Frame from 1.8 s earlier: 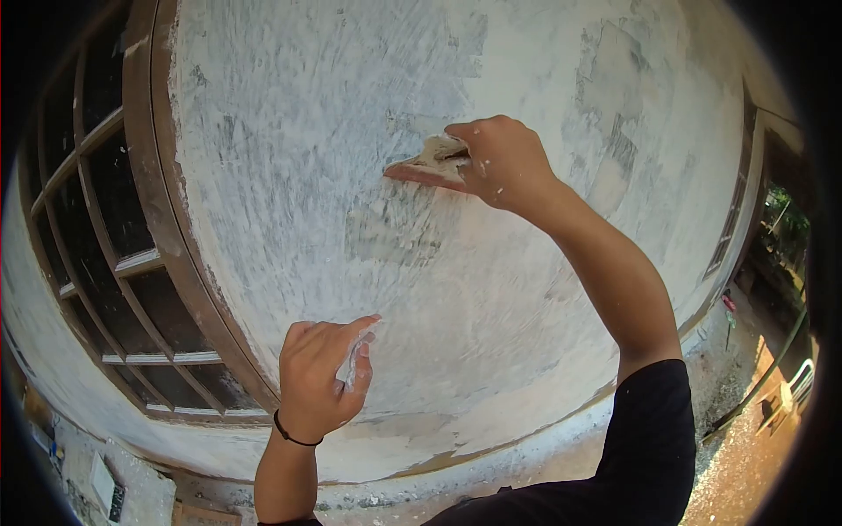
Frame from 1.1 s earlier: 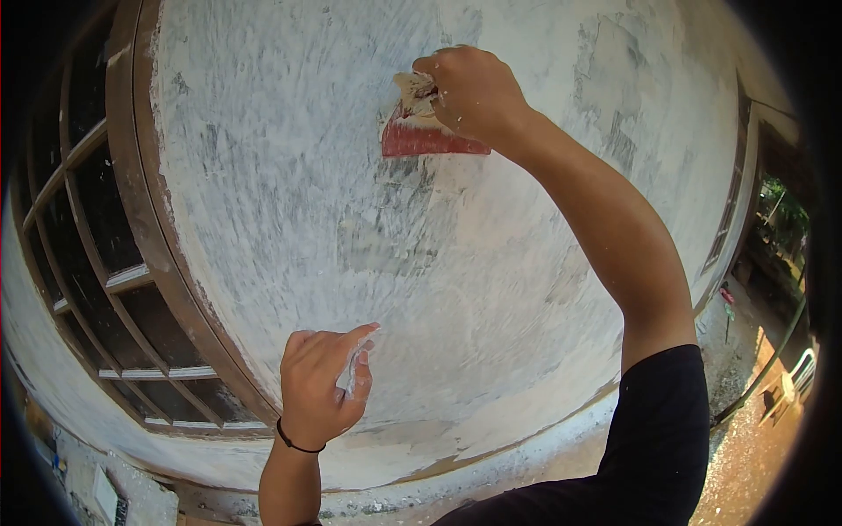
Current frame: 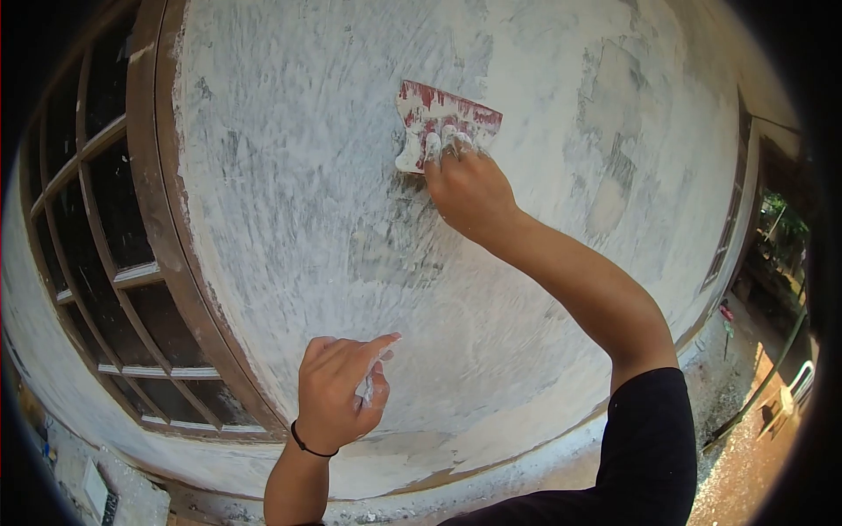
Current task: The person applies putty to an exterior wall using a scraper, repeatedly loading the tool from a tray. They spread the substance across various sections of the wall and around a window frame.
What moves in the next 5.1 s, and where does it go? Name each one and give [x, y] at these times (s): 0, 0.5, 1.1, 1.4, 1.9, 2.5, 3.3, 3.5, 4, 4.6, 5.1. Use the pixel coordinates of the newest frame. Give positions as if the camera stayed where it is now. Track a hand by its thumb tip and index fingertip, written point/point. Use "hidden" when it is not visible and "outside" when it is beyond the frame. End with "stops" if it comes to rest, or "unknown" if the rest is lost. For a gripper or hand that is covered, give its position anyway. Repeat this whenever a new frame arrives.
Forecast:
red putty scraper: [441, 125] [424, 310] [486, 124] [483, 58] [425, 261] [432, 146] [419, 177] [390, 313] [375, 190] [118, 515] hidden
left hand: [368, 370]/[392, 340] [371, 408]/[396, 380] [383, 398]/[415, 369] [399, 377]/[428, 348] [412, 362]/[449, 335] [350, 369]/[377, 342] [267, 393]/[287, 372] [242, 440]/[259, 421] [157, 489]/[159, 470] unknown
right hand: [446, 180]/[447, 179] [443, 351]/[443, 345] [533, 123]/[516, 111] [520, 78]/[506, 52] [448, 299]/[441, 286] [462, 184]/[450, 173] [428, 227]/[425, 218] [402, 357]/[397, 347] [421, 187]/[407, 166] [121, 507]/[117, 506] unknown

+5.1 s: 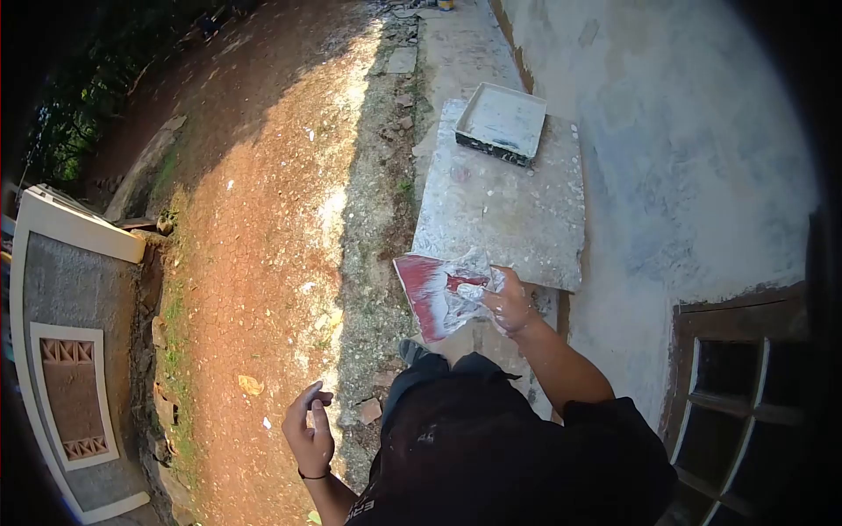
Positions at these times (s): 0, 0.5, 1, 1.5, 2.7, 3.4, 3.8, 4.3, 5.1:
red putty scraper: [441, 293] [397, 152] [447, 118] [471, 114] [487, 141] [491, 128] [489, 116] [498, 106] [505, 91]
left hand: [317, 401]/[318, 387] [305, 143]/[316, 135] [359, 67]/[366, 68] [439, 39]/[448, 42] [505, 82]/[516, 87] [504, 80]/[519, 87] [505, 78]/[517, 85] [504, 69]/[517, 75] [502, 62]/[512, 67]
right hand: [472, 293]/[461, 273] [411, 155]/[414, 152] [444, 122]/[455, 122] [464, 112]/[470, 119] [483, 132]/[483, 144] [486, 119]/[487, 129] [481, 107]/[488, 115] [491, 99]/[496, 104] [499, 84]/[502, 89]

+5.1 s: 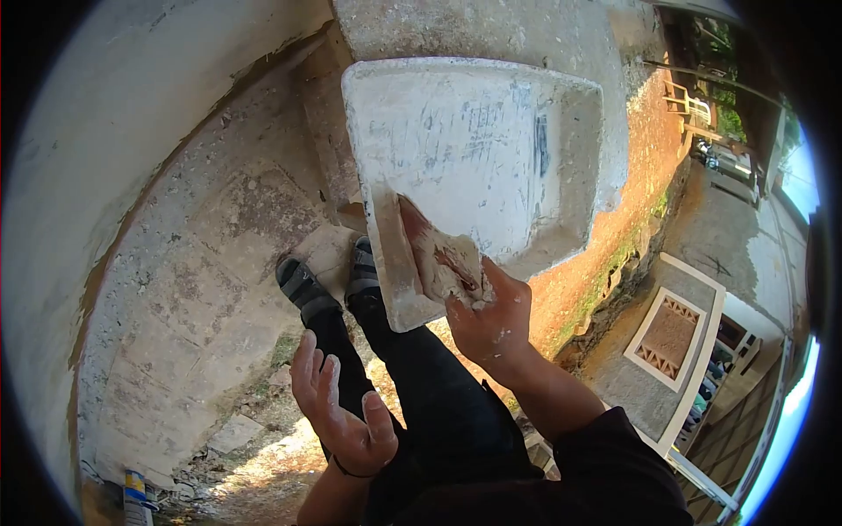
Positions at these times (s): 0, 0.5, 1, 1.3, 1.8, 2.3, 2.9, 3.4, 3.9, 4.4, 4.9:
red putty scraper: [438, 256] [567, 318] hidden hidden hidden hidden hidden hidden hidden hidden hidden
left hand: [369, 395]/[323, 353] outside unknown
right hand: [447, 297]/[455, 268] [614, 316]/[587, 267] unknown

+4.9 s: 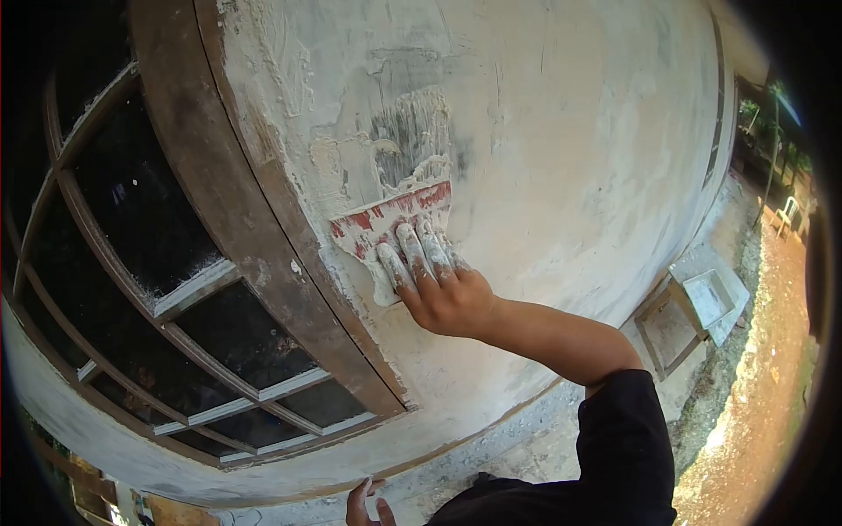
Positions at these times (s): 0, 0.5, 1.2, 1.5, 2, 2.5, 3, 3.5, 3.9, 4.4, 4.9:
red putty scraper: [392, 233] [394, 173] [405, 136] [391, 107] [425, 230] [395, 93] [420, 244] [456, 152] [438, 116] [363, 219] [417, 172]
left hand: [382, 498]/[365, 478] [406, 478]/[400, 460] [410, 487]/[412, 471] [402, 488]/[405, 472] [390, 485]/[395, 468] [384, 495]/[391, 484] [375, 500]/[382, 489] [369, 509]/[374, 496] [366, 514]/[373, 501] outside/[373, 518] [392, 525]/[395, 512]
right hand: [416, 287]/[406, 269] [419, 237]/[409, 218] [462, 108]/[419, 80] [440, 135]/[419, 118] [479, 236]/[459, 224] [448, 119]/[428, 108] [453, 273]/[442, 247] [490, 151]/[482, 139] [442, 177]/[444, 158] [402, 258]/[398, 226] [405, 229]/[405, 213]

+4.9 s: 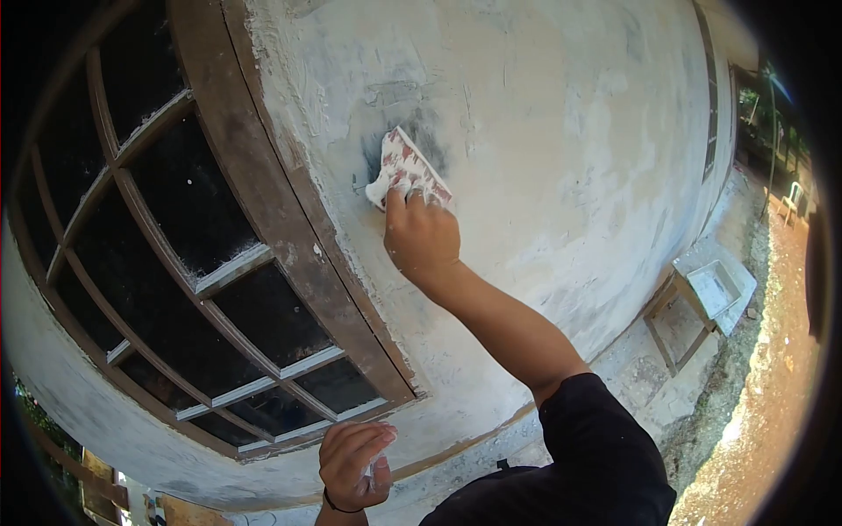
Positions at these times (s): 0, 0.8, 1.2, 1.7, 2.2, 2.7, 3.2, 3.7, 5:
red putty scraper: [405, 172] [481, 128] [411, 243] [408, 180] [390, 138] [425, 239] [405, 72] [427, 285] [417, 165]
left hand: [385, 451]/[387, 437] [397, 432]/[407, 412] [425, 416]/[434, 397] [438, 372]/[441, 353] [439, 365]/[442, 342] [417, 376]/[425, 351] [406, 368]/[417, 345] [416, 367]/[426, 349] [455, 392]/[454, 372]
right hand: [399, 215]/[398, 203] [499, 143]/[496, 120] [421, 282]/[412, 270] [445, 156]/[411, 146] [414, 172]/[417, 172] [461, 234]/[452, 228] [452, 74]/[429, 59] [464, 292]/[458, 288] [453, 142]/[427, 130]

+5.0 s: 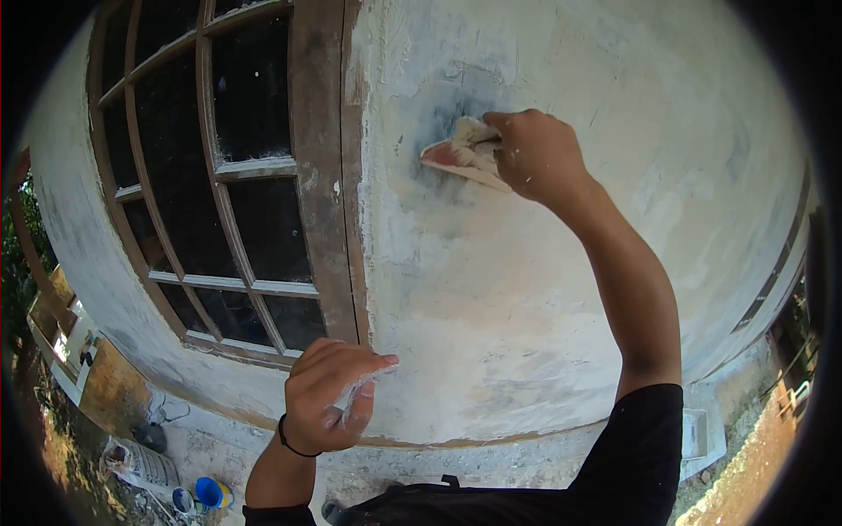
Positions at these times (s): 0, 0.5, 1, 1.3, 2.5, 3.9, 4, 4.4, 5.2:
red putty scraper: [464, 154] [426, 277] [454, 459] [447, 486] [534, 447] [479, 392] [495, 397] [484, 368] [671, 501]
left hand: [370, 380]/[382, 361] [277, 475]/[287, 461] outside outside [539, 472]/[535, 470] [475, 430]/[474, 427] [473, 430]/[472, 427] [469, 444]/[471, 433] [671, 491]/[676, 489]
right hand: [510, 149]/[491, 126] [426, 315]/[419, 298] [467, 470]/[468, 456] [466, 487]/[464, 474] [544, 455]/[539, 452] [469, 409]/[476, 403] [482, 410]/[489, 406] [464, 376]/[471, 377] [673, 515]/[675, 510]

